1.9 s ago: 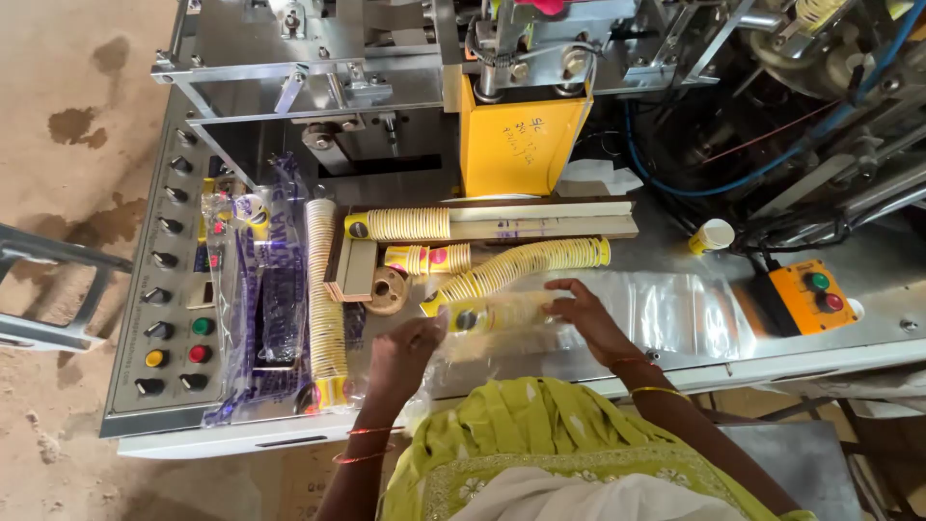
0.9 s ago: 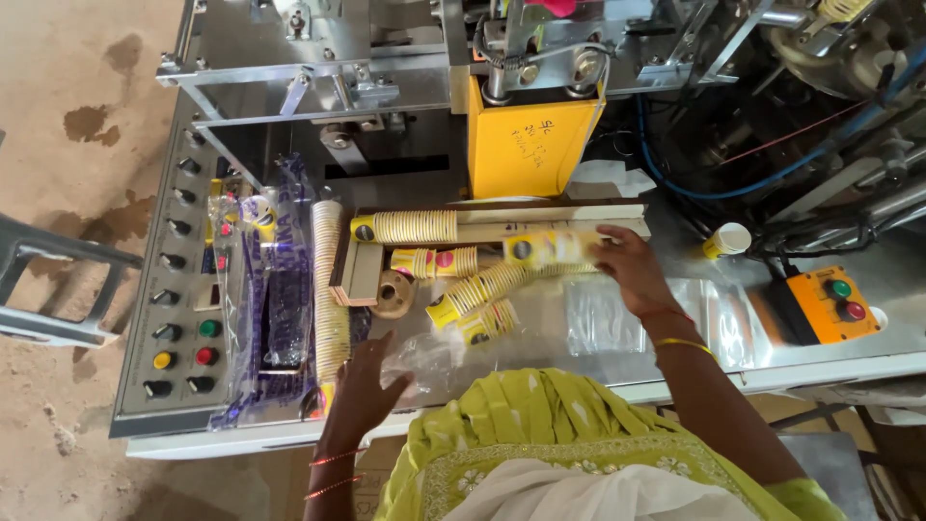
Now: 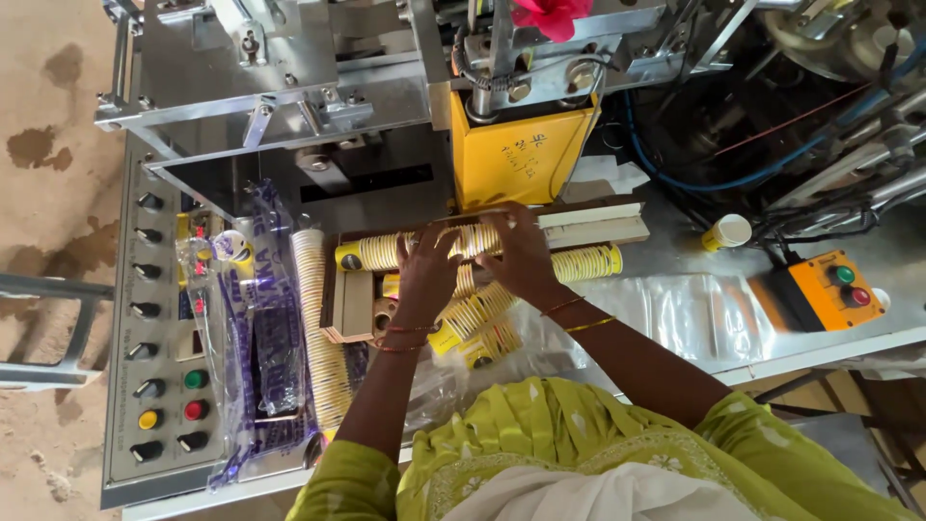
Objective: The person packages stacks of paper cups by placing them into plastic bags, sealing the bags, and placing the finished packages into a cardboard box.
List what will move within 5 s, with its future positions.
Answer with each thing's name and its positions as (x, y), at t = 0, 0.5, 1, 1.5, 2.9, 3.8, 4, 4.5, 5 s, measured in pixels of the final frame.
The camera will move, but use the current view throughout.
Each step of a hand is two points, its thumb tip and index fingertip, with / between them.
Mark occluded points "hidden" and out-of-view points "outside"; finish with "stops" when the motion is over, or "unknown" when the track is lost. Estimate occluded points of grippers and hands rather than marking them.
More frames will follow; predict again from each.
long stack of yellow paper cups: (420, 247) (406, 247) (408, 246) (408, 246) (457, 242) (464, 244) (463, 245) (454, 242) (454, 242)
curved stack of yellow paper cups: (506, 291) (506, 291) (519, 281) (499, 296) (489, 314) (500, 315) (485, 313) stops
single yellow paper cup: hidden hidden hidden hidden hidden hidden hidden (583, 229) (634, 224)
left hand: (459, 256)/(458, 230) (468, 252)/(461, 226) (464, 352)/(457, 316) (427, 366)/(406, 323) (466, 358)/(451, 320) (558, 319)/(557, 288) (535, 351)/(536, 326) (495, 390)/(503, 344) (518, 375)/(510, 329)
right hand: (480, 256)/(488, 212) (522, 258)/(522, 219) (575, 292)/(581, 246) (585, 282)/(582, 242) (566, 229)/(565, 220) (564, 235)/(569, 228) (565, 236)/(567, 227) (585, 230)/(577, 213) (581, 334)/(586, 325)

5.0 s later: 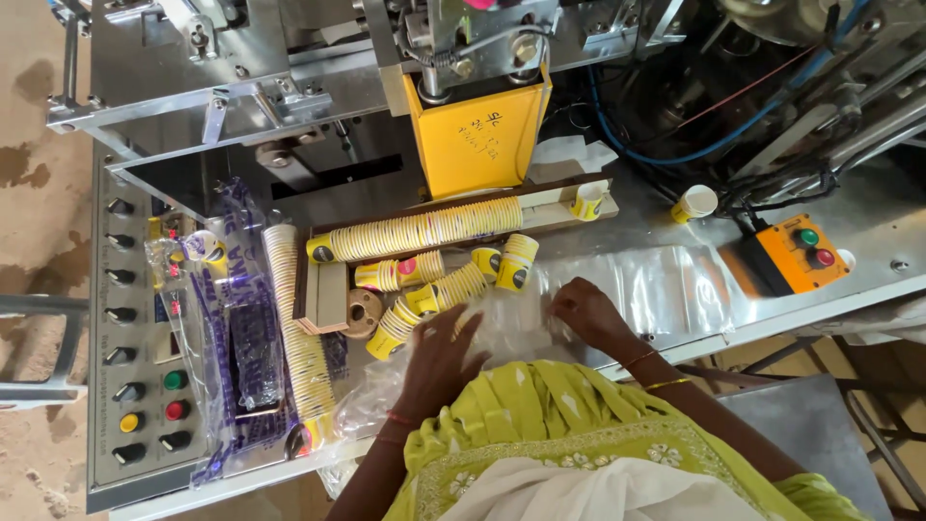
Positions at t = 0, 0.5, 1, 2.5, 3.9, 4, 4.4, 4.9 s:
small stack of yellow paper cups: (444, 338) (423, 339) stops
clear plastic sleeve bag: hidden (623, 294) (593, 282) (703, 216) (499, 321) (487, 319) (446, 286) (437, 261)
left hand: (485, 357)/(474, 313) (535, 339)/(535, 291) (499, 290)/(485, 253) (543, 347)/(548, 340) (487, 287)/(493, 282) (475, 274)/(480, 273) (360, 240)/(360, 233) (399, 241)/(397, 236)
right hand: (552, 315)/(556, 305) (545, 309)/(553, 303) (648, 232)/(646, 223) (848, 222)/(863, 212) (512, 326)/(522, 327) (497, 330)/(508, 329) (495, 225)/(514, 205) (476, 250)/(480, 233)

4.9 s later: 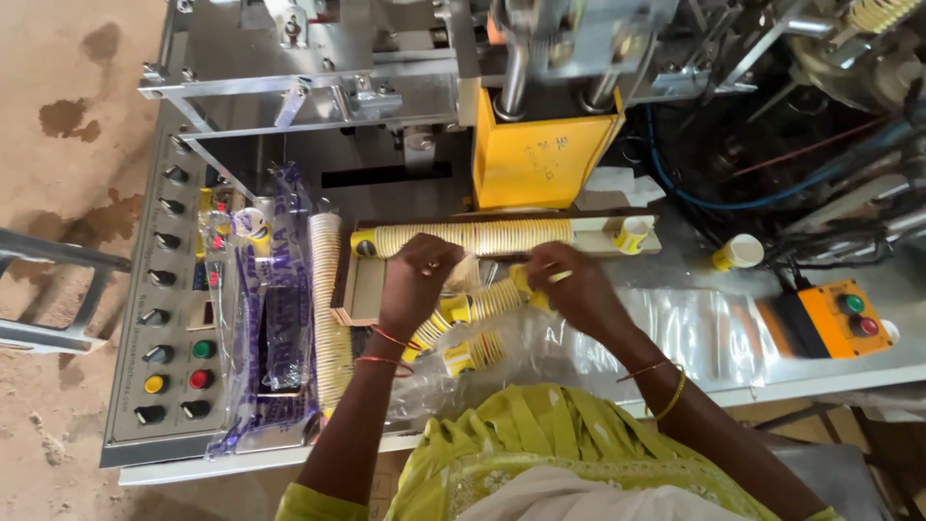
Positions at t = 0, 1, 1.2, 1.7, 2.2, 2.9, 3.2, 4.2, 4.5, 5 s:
long stack of yellow paper cups: (462, 239) (462, 239) (462, 239) (477, 262) (564, 306) (545, 346) (506, 355) hidden hidden (702, 286)
clear plastic sleeve bag: (489, 282) (512, 317) (476, 314) (459, 363) (508, 275) (487, 212) (490, 299) (641, 441) (540, 384) (701, 280)
left hand: (456, 258)/(454, 252) (502, 292)/(505, 287) (436, 267)/(437, 269) (395, 255)/(397, 248) (494, 186)/(494, 169) (533, 263)/(572, 252) (538, 413)/(555, 400) outside/(589, 409) (549, 402)/(522, 349) (463, 281)/(477, 263)
right hand: (530, 277)/(534, 262) (522, 309)/(537, 317) (523, 315)/(527, 311) (565, 286)/(583, 273) (555, 206)/(547, 122) (538, 262)/(525, 217) (588, 464)/(545, 355) (664, 457)/(665, 458) (703, 399)/(662, 403) (514, 304)/(506, 300)

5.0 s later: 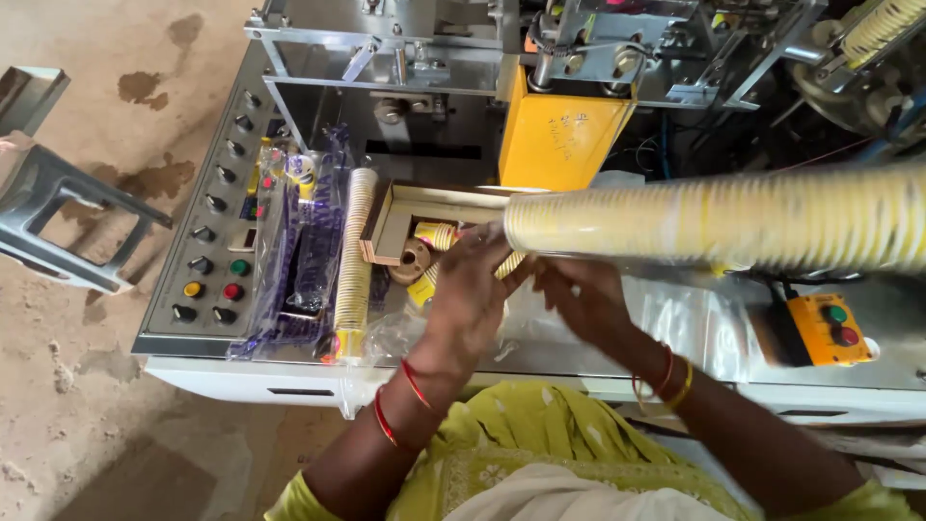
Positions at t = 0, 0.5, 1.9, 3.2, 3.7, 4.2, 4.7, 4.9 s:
long stack of yellow paper cups: (716, 224) (543, 349) outside hidden hidden hidden hidden hidden
curved stack of yellow paper cups: (434, 282) (434, 282) (434, 282) (434, 282) (468, 268) (455, 261) (481, 235) (492, 248)
small stack of yellow paper cups: (560, 265) (560, 265) (560, 265) (560, 265) (560, 265) (560, 265) (555, 278) (555, 247)
single yellow paper cup: (648, 224) (648, 224) hidden (631, 267) (538, 274) hidden hidden hidden
clear plastic sleeve bag: (716, 224) (570, 303) outside hidden hidden hidden hidden hidden
left hand: (510, 233)/(523, 221) (597, 293)/(588, 258) outside (443, 329)/(430, 297) (448, 312)/(443, 273) (468, 299)/(462, 254) (482, 264)/(485, 209) (498, 287)/(502, 232)
right hand: (545, 274)/(539, 271) (638, 272)/(629, 275) (478, 288)/(489, 286) (614, 253)/(636, 243) (534, 272)/(542, 267) (475, 280)/(476, 280) (552, 284)/(577, 264) (564, 267)/(576, 259)

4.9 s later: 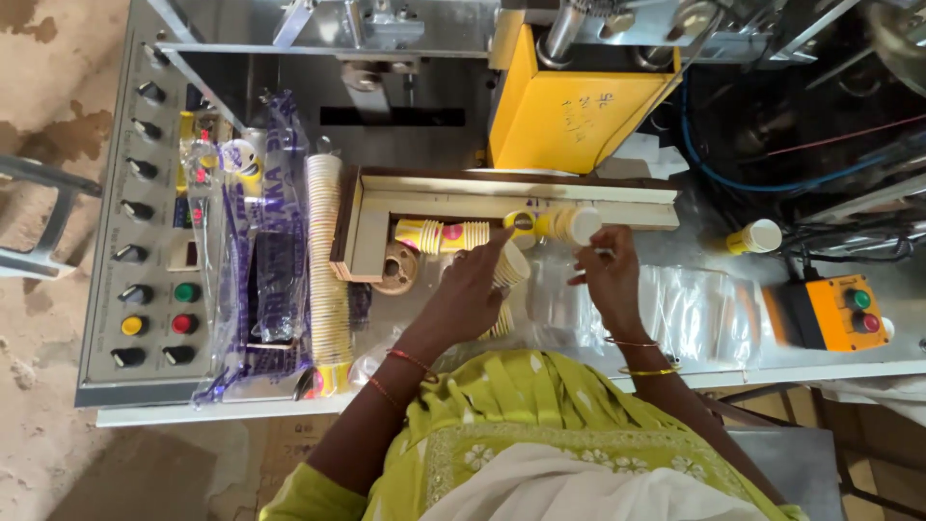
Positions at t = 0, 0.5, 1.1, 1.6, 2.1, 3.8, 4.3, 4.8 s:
curved stack of yellow paper cups: (501, 269) (489, 268) (471, 259) (445, 255) (486, 247) (480, 150) stops
small stack of yellow paper cups: (564, 224) (509, 195) (495, 203) hidden hidden hidden hidden hidden
left hand: (501, 290)/(505, 223) (495, 290)/(479, 227) (487, 288)/(453, 226) (444, 289)/(418, 222) (416, 297)/(437, 235) unknown
right hand: (575, 250)/(589, 236) (510, 232)/(508, 170) (487, 225)/(496, 187) (510, 260)/(520, 250) (547, 237)/(539, 243) outside outside unknown

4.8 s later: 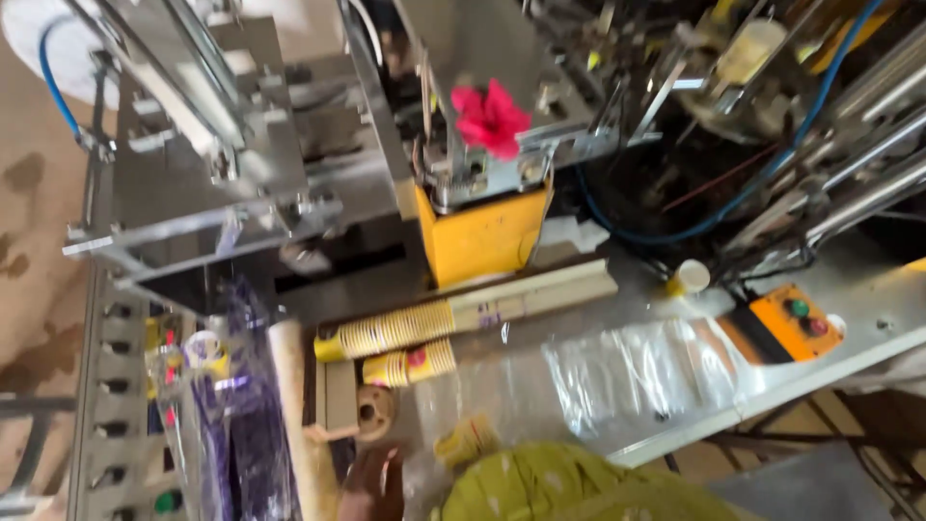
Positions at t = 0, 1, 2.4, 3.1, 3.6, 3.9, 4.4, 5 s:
curved stack of yellow paper cups: (385, 331) (385, 331) (385, 331) (385, 331) (385, 331) (385, 331) (385, 331) (423, 336)
small stack of yellow paper cups: (466, 440) (466, 440) hidden (407, 419) stops
medium stack of yellow paper cups: (723, 112) (497, 315) (504, 310) (504, 310) (504, 310) (504, 310) (501, 314) (488, 321)
clear plastic sleeve bag: hidden (481, 394) (517, 387) (519, 391) (516, 401) (512, 386) (494, 405) (494, 405)

